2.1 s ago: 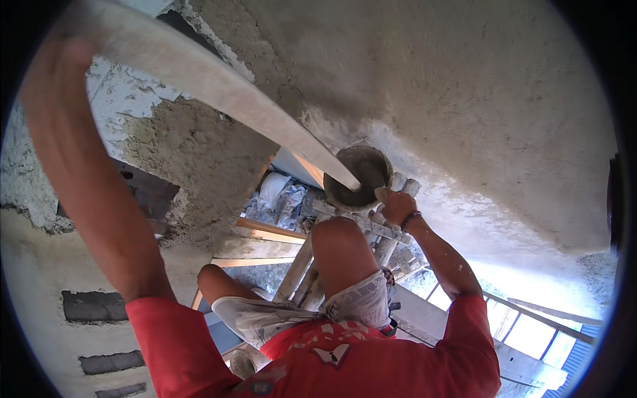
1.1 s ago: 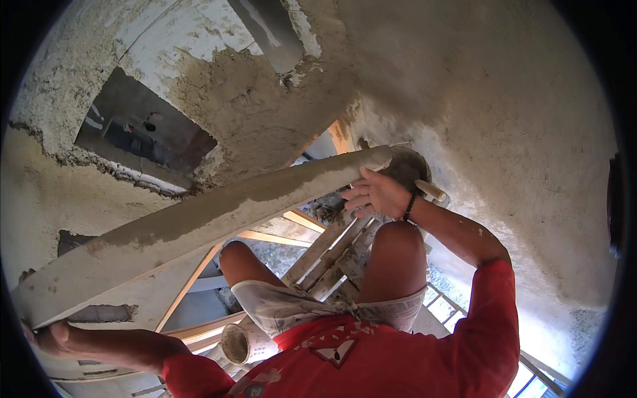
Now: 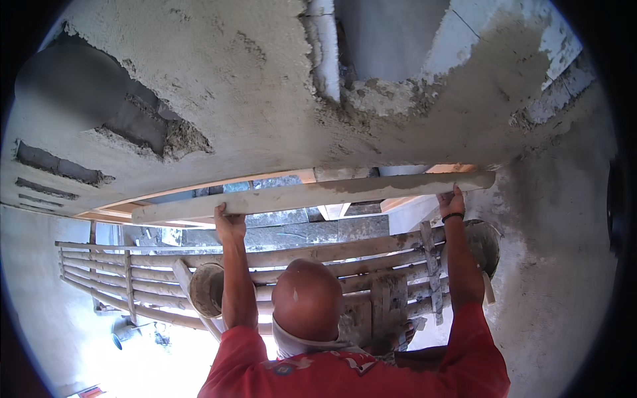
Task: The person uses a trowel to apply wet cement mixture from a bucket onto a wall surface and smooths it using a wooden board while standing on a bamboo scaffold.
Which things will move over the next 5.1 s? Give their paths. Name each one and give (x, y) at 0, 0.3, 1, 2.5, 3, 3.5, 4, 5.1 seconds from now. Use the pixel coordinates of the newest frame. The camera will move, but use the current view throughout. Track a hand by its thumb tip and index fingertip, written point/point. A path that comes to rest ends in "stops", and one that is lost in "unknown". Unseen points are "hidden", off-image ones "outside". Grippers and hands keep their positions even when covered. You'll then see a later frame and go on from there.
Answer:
long wooden screed board: (318, 194) (305, 180) (337, 182) (347, 164) (353, 160) (365, 150) (364, 140) (395, 125)
left hand: (221, 203)/(226, 197) (219, 184)/(228, 176) (208, 183)/(218, 177) (195, 177)/(203, 169) (188, 174)/(198, 166) (186, 172)/(195, 165) (183, 167)/(191, 160) (162, 165)/(175, 162)
right hand: (457, 184)/(451, 180) (463, 176)/(456, 171) (431, 177)/(431, 175) (454, 158)/(456, 157) (461, 154)/(466, 153) (472, 142)/(475, 147) (488, 129)/(490, 135) (503, 116)/(505, 122)

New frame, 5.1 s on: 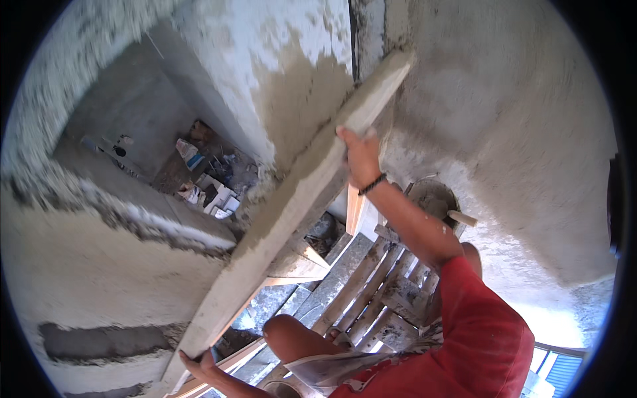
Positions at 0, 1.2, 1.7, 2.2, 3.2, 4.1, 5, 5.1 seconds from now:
long wooden screed board: (284, 211) (245, 222) (210, 207) (182, 96) outside hidden hidden hidden
left hand: (176, 352)/(181, 342) (131, 365)/(139, 349) (108, 368)/(117, 355) (87, 362)/(98, 349) unknown
right hand: (340, 128)/(348, 124) (349, 78)/(361, 83) (335, 31)/(351, 44) outside (475, 217)/(462, 223) (431, 206)/(418, 215) (523, 247)/(513, 245) (524, 246)/(514, 243)

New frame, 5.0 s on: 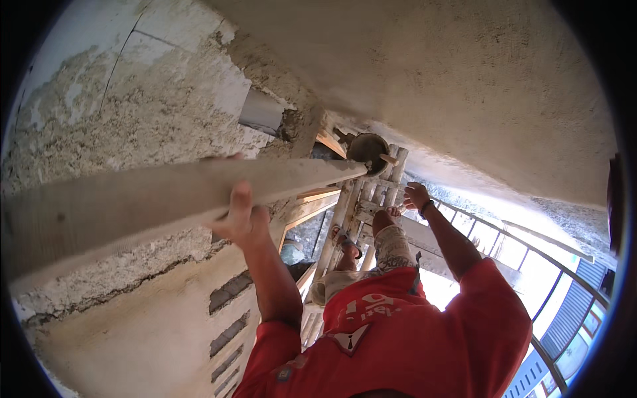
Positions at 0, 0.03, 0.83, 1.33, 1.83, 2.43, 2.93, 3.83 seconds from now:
long wooden screed board: (219, 189) (214, 184) (381, 111) (343, 112) (338, 104) (204, 172) (212, 244) (305, 173)
left hand: (244, 175)/(202, 161) (247, 169)/(205, 158) (385, 153)/(298, 97) (340, 167)/(225, 115) (364, 153)/(310, 122) (274, 178)/(234, 169) (231, 247)/(201, 223) (269, 193)/(247, 179)
right hand: (405, 189)/(406, 185) (402, 190)/(403, 185) (384, 169)/(389, 129) (362, 145)/(366, 103) (311, 168)/(323, 117) (414, 179)/(425, 152) (417, 219)/(422, 210) (379, 160)/(379, 154)

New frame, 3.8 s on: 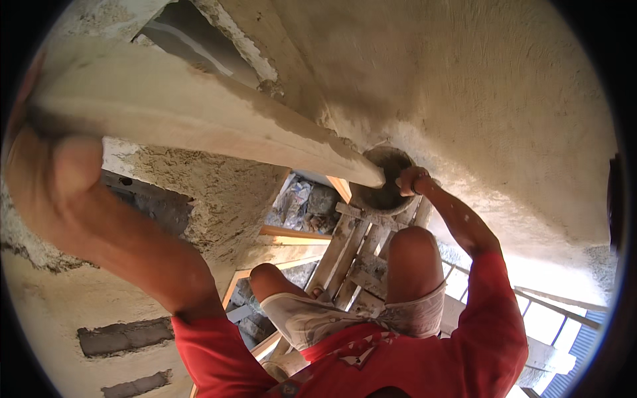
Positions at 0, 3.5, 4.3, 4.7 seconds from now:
long wooden screed board: (219, 119) (186, 362) (182, 378) (184, 383)
wooden-handled trowel: (400, 182) (386, 163) (392, 170) (401, 177)
right hand: (404, 190)/(403, 181) (405, 181)/(397, 161) (410, 191)/(403, 172) (417, 198)/(410, 180)

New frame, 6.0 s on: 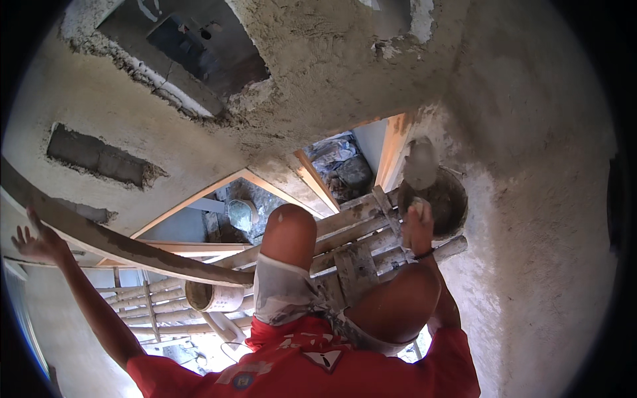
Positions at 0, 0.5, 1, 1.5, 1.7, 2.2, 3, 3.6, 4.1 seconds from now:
wooden-handled trowel: (420, 182) (408, 138) (389, 138) (346, 149) (331, 155) (308, 162) (282, 174) (444, 211) (457, 226)
left hand: (32, 205)/(19, 233) (269, 247)/(221, 204) (248, 226)/(215, 188) (241, 236)/(213, 202) (234, 238)/(208, 204) (226, 237)/(204, 208) (241, 229)/(221, 201) (317, 225)/(319, 193) (328, 218)/(335, 191)
right hand: (410, 209)/(413, 201) (392, 146)/(395, 145) (377, 152)/(382, 148) (334, 166)/(339, 162) (319, 172)/(325, 167) (296, 178)/(301, 174) (273, 196)/(277, 191) (424, 236)/(433, 223) (445, 252)/(457, 236)

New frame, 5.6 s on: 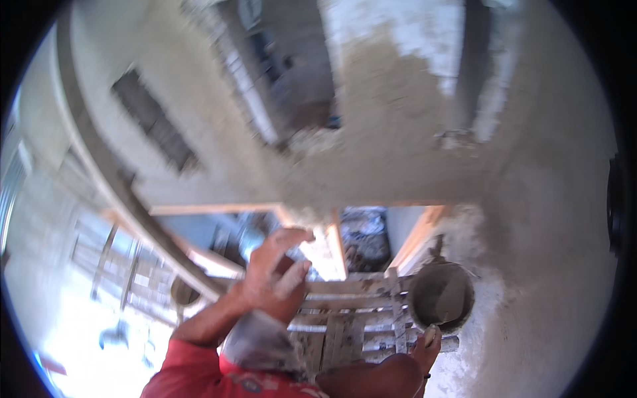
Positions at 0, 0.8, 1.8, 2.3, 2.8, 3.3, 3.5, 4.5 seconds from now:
wooden-handled trowel: (445, 310) hidden (442, 281) (461, 325) (451, 374) (433, 394) (431, 397) (427, 397)
white plastic bucket: (186, 292) (193, 296) (132, 317) (274, 221) (435, 287) (445, 290) (445, 285) (441, 281)
left hand: (309, 262)/(307, 233) (207, 311)/(194, 299) (98, 332)/(99, 309) (214, 203)/(229, 143) (402, 227)/(430, 221) (441, 236)/(456, 241) (448, 235)/(460, 238) (454, 237)/(461, 243)
right hand: (421, 335)/(432, 326) (426, 337)/(432, 329) (422, 308)/(431, 299) (434, 349)/(447, 340) (417, 389)/(431, 383) outside outside outside

